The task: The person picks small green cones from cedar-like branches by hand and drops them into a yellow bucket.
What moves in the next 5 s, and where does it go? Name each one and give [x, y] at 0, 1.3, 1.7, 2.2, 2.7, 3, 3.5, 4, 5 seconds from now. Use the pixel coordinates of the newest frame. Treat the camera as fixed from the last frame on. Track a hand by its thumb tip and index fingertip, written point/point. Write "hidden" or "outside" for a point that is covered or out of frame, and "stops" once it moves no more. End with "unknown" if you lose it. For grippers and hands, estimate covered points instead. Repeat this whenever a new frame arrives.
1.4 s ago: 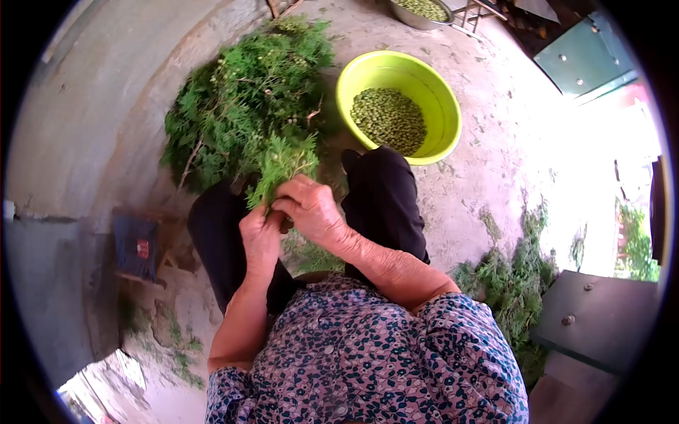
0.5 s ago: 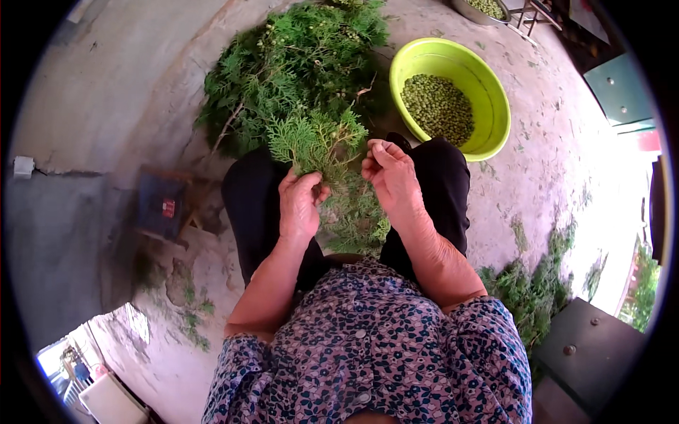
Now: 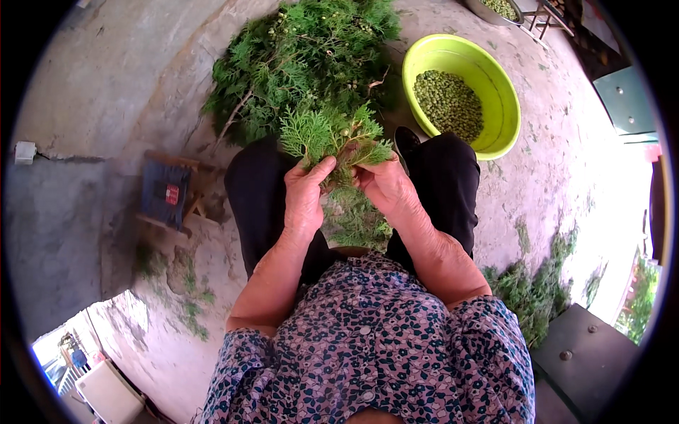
leafy green cedar sprig: [331, 138] [335, 155] [335, 145] [333, 146] [335, 152] [338, 150] [330, 146] [344, 161] [334, 162]
left hand: [331, 157]/[330, 151] [340, 169]/[339, 161] [344, 173]/[343, 172] [332, 152]/[329, 146] [348, 165]/[342, 148] [351, 169]/[348, 163] [339, 160]/[340, 156] [333, 156]/[335, 152] [334, 157]/[343, 157]
right hand: [357, 150]/[357, 143] [352, 153]/[350, 142] [341, 160]/[344, 156] [390, 124]/[385, 122] [354, 153]/[356, 145] [350, 156]/[350, 150] [390, 122]/[379, 127] [354, 155]/[344, 143] [371, 136]/[357, 147]

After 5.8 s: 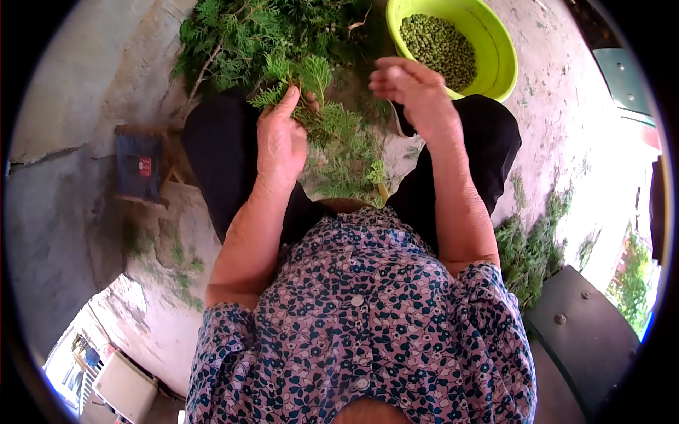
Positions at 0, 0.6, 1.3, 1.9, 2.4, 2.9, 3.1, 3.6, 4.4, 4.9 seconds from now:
leafy green cedar sprig: [302, 93] [353, 78] hidden hidden hidden hidden hidden hidden hidden hidden
left hand: [295, 89]/[296, 85] [270, 83]/[272, 77] [269, 87]/[270, 81] [319, 105]/[323, 102] [321, 106]/[325, 102] [297, 104]/[302, 100] [297, 103]/[303, 99] [302, 107]/[308, 104] [292, 100]/[295, 96] [265, 99]/[267, 94]
right hand: [392, 70]/[381, 61] [379, 90]/[381, 80] [385, 149]/[391, 147] [331, 169]/[332, 160] [325, 184]/[324, 174] [330, 187]/[329, 183] [331, 187]/[331, 182] [323, 187]/[327, 185] [327, 188]/[320, 182] [323, 189]/[322, 181]

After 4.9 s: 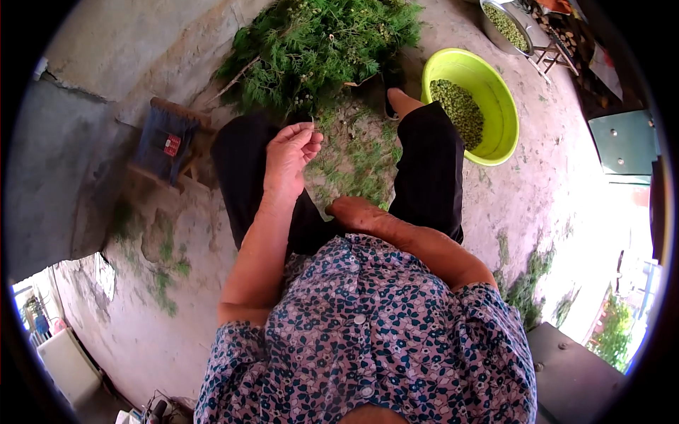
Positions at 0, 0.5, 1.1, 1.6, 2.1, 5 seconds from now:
left hand: [308, 129]/[310, 125] [367, 101]/[359, 103] [390, 184]/[390, 169] [390, 182]/[381, 170] [392, 184]/[387, 174] unknown
right hand: [333, 223]/[333, 216] [335, 195]/[337, 194] [356, 147]/[350, 132] [359, 139]/[361, 136] [367, 139]/[367, 134] [351, 137]/[353, 133]

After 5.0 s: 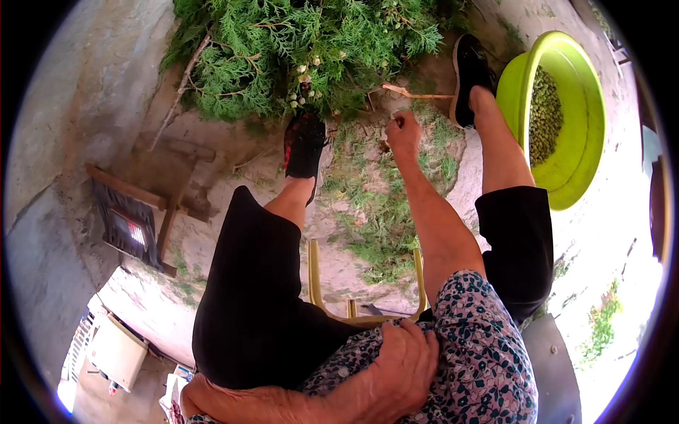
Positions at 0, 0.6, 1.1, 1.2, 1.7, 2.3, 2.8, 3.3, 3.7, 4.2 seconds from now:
handful of small green cones: hidden hidden hidden hidden hidden hidden hidden [369, 124] [381, 233] [374, 345]
right hand: [391, 121]/[395, 116] [367, 125]/[368, 119] [322, 120]/[322, 112] [329, 122]/[330, 114] [359, 116]/[357, 108] [343, 117]/[344, 116] [352, 127]/[356, 123] [366, 130]/[367, 124] [388, 230]/[398, 216] [388, 340]/[385, 331]

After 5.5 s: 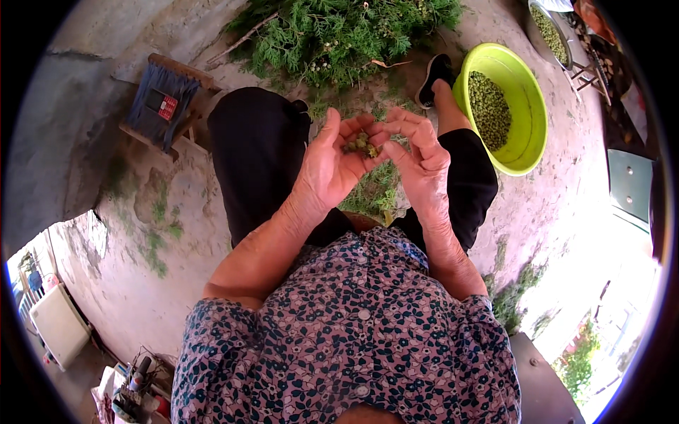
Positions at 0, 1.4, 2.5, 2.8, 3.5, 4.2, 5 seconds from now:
handful of small green cones: [361, 145] hidden [495, 139] hidden hidden hidden hidden
left hand: [329, 109]/[372, 120] [387, 164]/[388, 160] [364, 139]/[368, 139] [368, 141]/[371, 141] [347, 43]/[354, 41] [207, 8]/[212, 7] [180, 25]/[188, 16]
right hand: [386, 146]/[388, 127] [366, 166]/[364, 160] [512, 141]/[496, 133] [512, 150]/[501, 143] [407, 147]/[399, 148] [329, 111]/[326, 111] [297, 118]/[298, 116]

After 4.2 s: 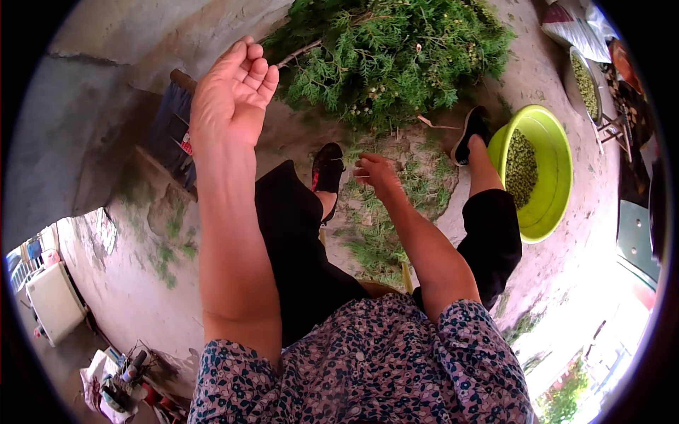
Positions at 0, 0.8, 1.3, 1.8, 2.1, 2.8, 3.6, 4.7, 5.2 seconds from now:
thin cedar twig with long bare stem: hidden hidden hidden [337, 138] [335, 123] [339, 114] [419, 191] [396, 284] [416, 278]
left hand: [239, 43]/[246, 41] [204, 66]/[214, 52] [214, 67]/[227, 57] [224, 64]/[240, 53] [237, 62]/[254, 53] [247, 52]/[256, 45] [399, 196]/[407, 172] [358, 252]/[361, 249] [371, 259]/[371, 253]
right hand: [360, 159]/[356, 156] [323, 154]/[324, 152] [316, 166]/[313, 160] [340, 132]/[340, 130] [336, 125]/[335, 123] [343, 111]/[341, 111] [434, 197]/[436, 174] [430, 233]/[422, 221] [552, 211]/[554, 200]

